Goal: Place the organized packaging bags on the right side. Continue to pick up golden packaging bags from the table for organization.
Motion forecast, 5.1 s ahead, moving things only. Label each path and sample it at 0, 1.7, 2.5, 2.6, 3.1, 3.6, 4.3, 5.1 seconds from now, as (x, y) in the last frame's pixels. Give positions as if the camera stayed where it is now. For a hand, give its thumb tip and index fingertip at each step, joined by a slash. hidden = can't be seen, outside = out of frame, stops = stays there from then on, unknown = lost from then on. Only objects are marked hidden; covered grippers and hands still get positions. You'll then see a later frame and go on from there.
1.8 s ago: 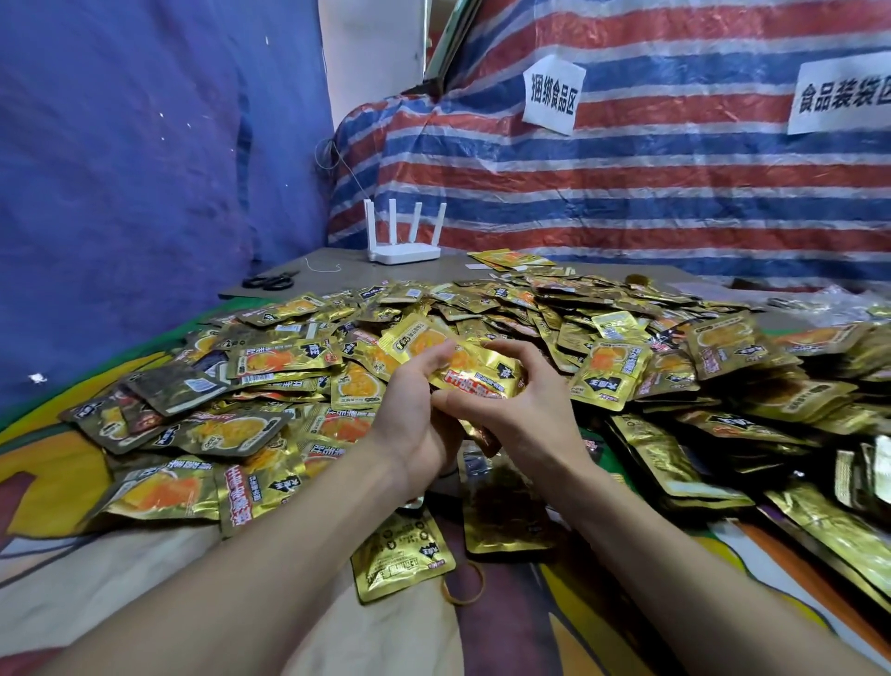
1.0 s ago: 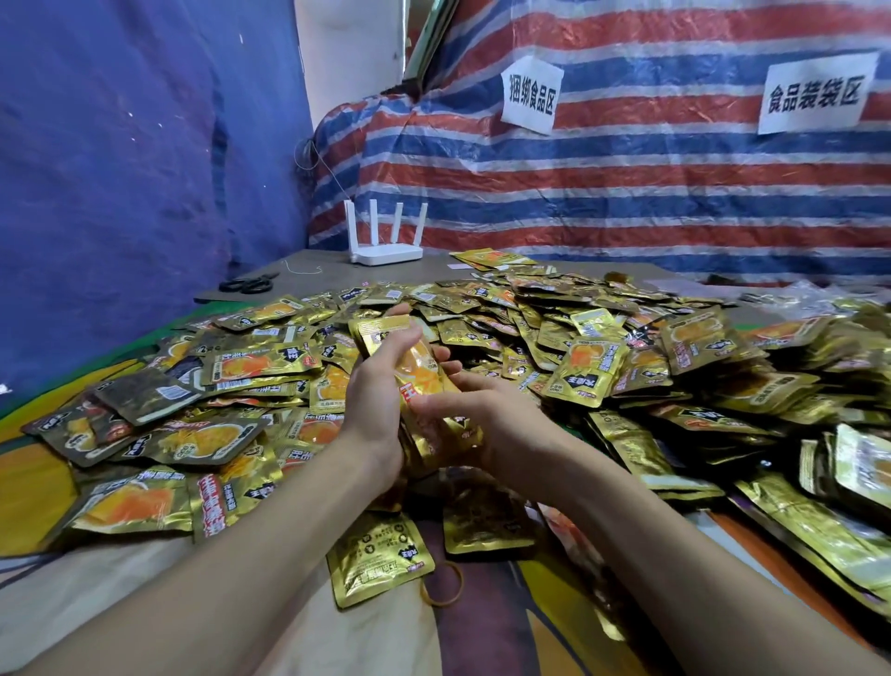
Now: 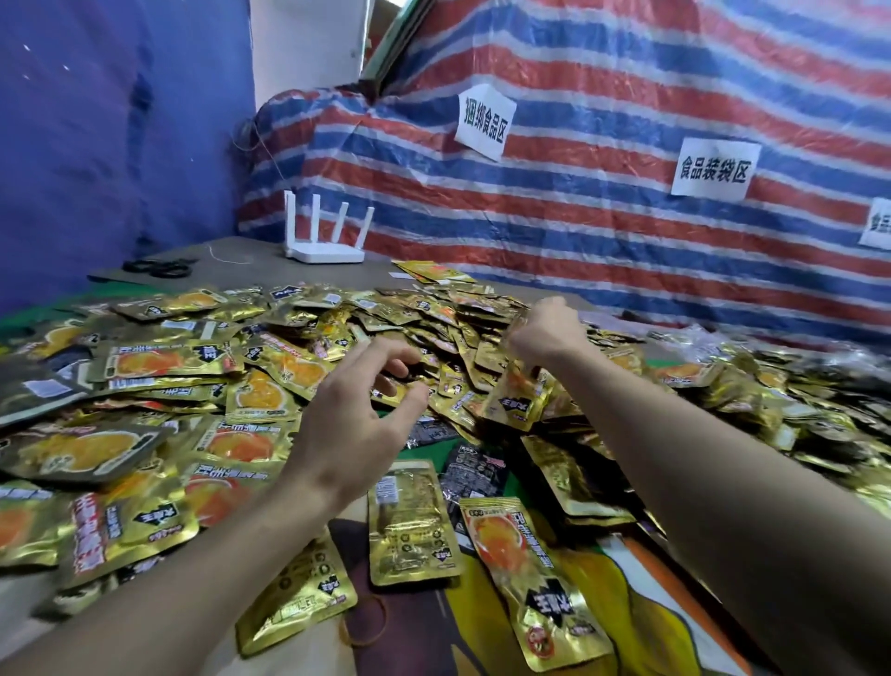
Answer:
bundle of golden snack bags: (518, 342) (542, 361) stops
bundle of golden snack bags: hidden hidden hidden hidden (366, 482) (387, 477) (310, 361) (393, 357)
left hand: (424, 383)/(424, 362) (219, 540)/(276, 465) (236, 502)/(331, 435) (245, 498)/(337, 433) (289, 451)/(319, 443) (332, 544)/(337, 495) (278, 386)/(289, 399) (343, 385)/(350, 384)
right hand: (526, 338)/(536, 335) (394, 514)/(473, 506) (372, 499)/(426, 522) (396, 494)/(425, 513) (429, 438)/(440, 421) (380, 446)/(417, 439) (460, 397)/(462, 380) (441, 365)/(450, 311)

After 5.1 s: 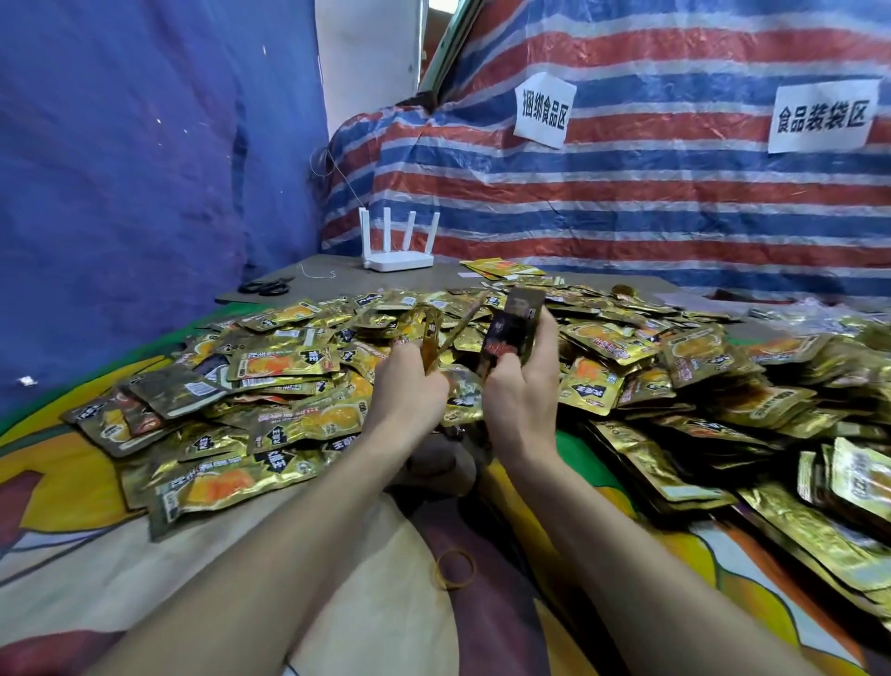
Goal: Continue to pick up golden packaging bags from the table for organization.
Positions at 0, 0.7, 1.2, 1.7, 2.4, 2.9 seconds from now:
bundle of golden snack bags: (466, 348) (499, 352) (513, 362) (504, 372) (489, 392) (491, 395)
left hand: (423, 377)/(429, 376) (487, 400)/(490, 338) (513, 459)/(461, 330) (507, 447)/(430, 320) (500, 464)/(512, 380) (498, 460)/(504, 402)
right hand: (511, 353)/(516, 302) (484, 335)/(504, 314) (532, 321)/(537, 314) (495, 346)/(507, 319) (442, 355)/(527, 255) (454, 365)/(478, 340)

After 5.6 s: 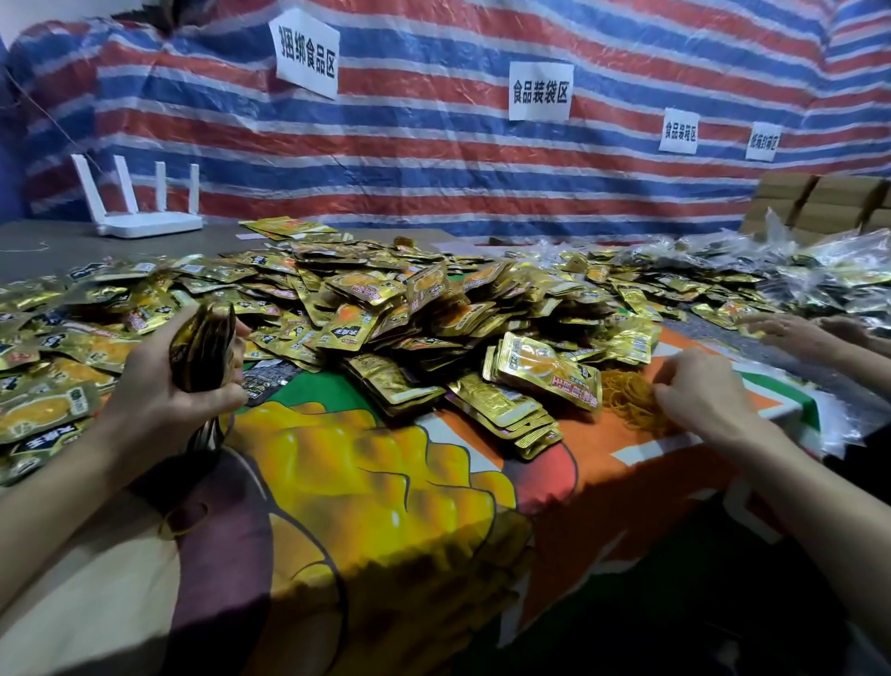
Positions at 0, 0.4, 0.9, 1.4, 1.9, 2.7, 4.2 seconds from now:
bundle of golden snack bags: (205, 365) (212, 366) (215, 364) (222, 366) (221, 366) (224, 367) (128, 358)
yellow rubber band: hidden hidden hidden hidden hidden (611, 364) (221, 340)
left hand: (250, 397)/(250, 337) (258, 397)/(254, 335) (258, 391)/(241, 338) (263, 393)/(244, 344) (264, 393)/(248, 345) (265, 395)/(248, 345) (145, 320)/(185, 305)
right hand: (667, 390)/(656, 392) (658, 381)/(650, 383) (648, 349)/(648, 348) (619, 365)/(624, 363) (628, 369)/(611, 362) (611, 359)/(609, 348) (226, 314)/(218, 325)

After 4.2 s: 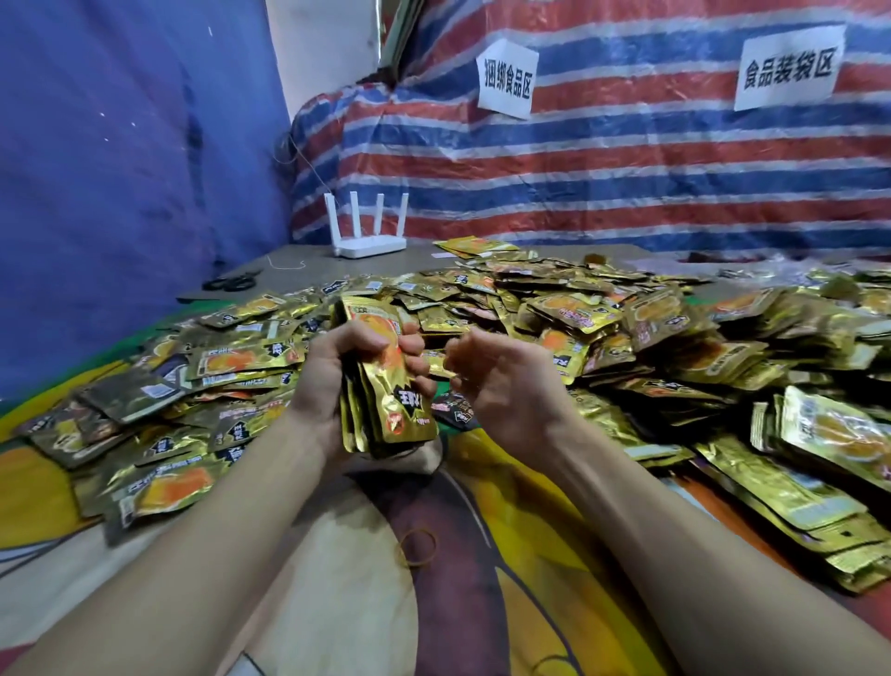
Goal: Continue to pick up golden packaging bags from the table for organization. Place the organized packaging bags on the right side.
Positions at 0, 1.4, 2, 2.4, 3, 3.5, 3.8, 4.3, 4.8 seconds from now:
bundle of golden snack bags: (381, 376) (380, 344) (391, 349) (416, 358) (402, 367) (429, 380) (444, 371) (565, 273) (668, 293)
yellow rubber band: (454, 365) (405, 389) (399, 364) (413, 361) (381, 364) hidden hidden hidden hidden
left hand: (402, 343)/(425, 328) (392, 315)/(383, 301) (385, 298)/(422, 319) (410, 310)/(446, 339) (376, 310)/(418, 342) (469, 367)/(442, 340) (473, 369)/(458, 344) (451, 337)/(448, 334) (497, 391)/(490, 379)
right hand: (458, 339)/(455, 351) (384, 412)/(391, 339) (370, 402)/(399, 332) (389, 383)/(426, 312) (405, 393)/(409, 341) (422, 429)/(428, 337) (411, 429)/(426, 362) (521, 323)/(552, 267) (651, 309)/(713, 262)

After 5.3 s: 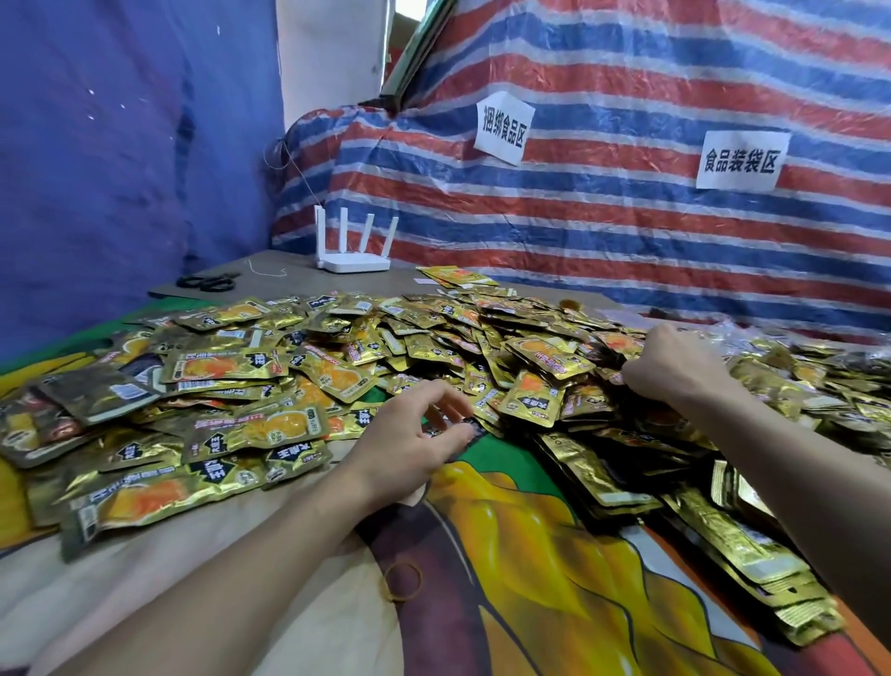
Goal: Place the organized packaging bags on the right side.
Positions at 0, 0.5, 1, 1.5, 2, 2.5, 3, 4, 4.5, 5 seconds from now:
stack of golden snack bags: hidden hidden hidden hidden (294, 396) (299, 397) (296, 395) (306, 390) (288, 304) (373, 360)
left hand: (471, 426)/(474, 419) (383, 446)/(328, 373) (289, 456)/(258, 429) (219, 464)/(237, 417) (258, 422)/(237, 416) (292, 378)/(277, 346) (290, 427)/(242, 397) (301, 429)/(282, 385) (322, 285)/(299, 290) (396, 340)/(383, 355)
right hand: (637, 368)/(653, 373) (387, 428)/(417, 385) (423, 438)/(434, 434) (327, 433)/(318, 384) (329, 428)/(345, 415) (355, 435)/(339, 377) (337, 434)/(336, 395) (355, 429)/(348, 388) (383, 386)/(387, 388) (420, 356)/(406, 356)

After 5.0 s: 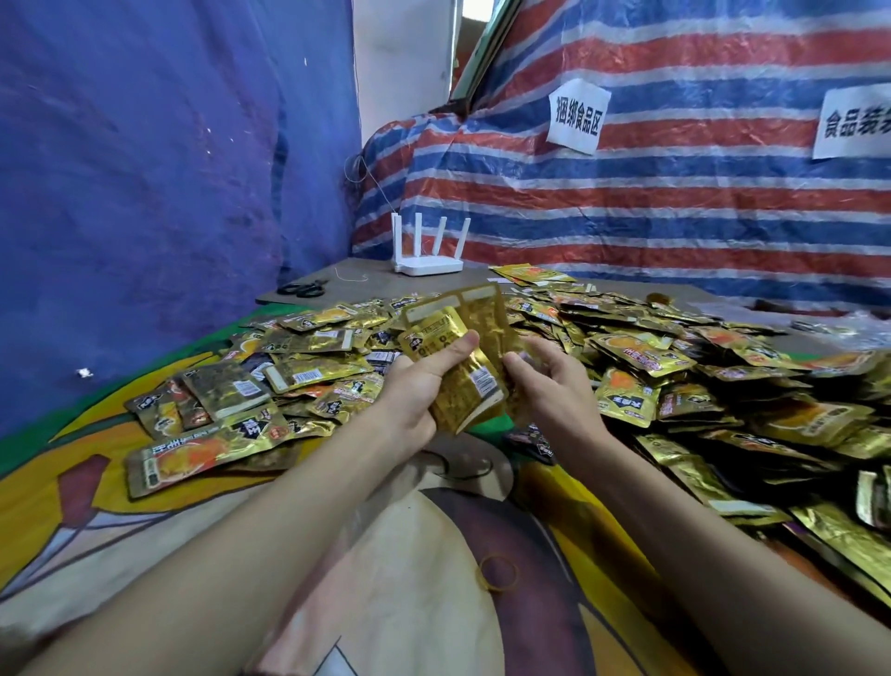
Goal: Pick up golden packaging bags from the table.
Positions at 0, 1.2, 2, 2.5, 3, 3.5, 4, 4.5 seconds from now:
stack of golden snack bags: (459, 357) (514, 414) (492, 402) (482, 408) (497, 410) (499, 405) (611, 441) (776, 467)
left hand: (483, 336)/(467, 352) (549, 440)/(521, 362) (528, 392)/(532, 388) (511, 400)/(545, 380) (516, 416)/(525, 375) (526, 411)/(551, 394) (647, 475)/(670, 412) (811, 527)/(841, 450)
right hand: (505, 353)/(492, 352) (530, 334)/(510, 356) (522, 352)/(512, 388) (492, 357)/(497, 361) (472, 379)/(499, 327) (481, 375)/(505, 319) (748, 428)/(744, 420) outside

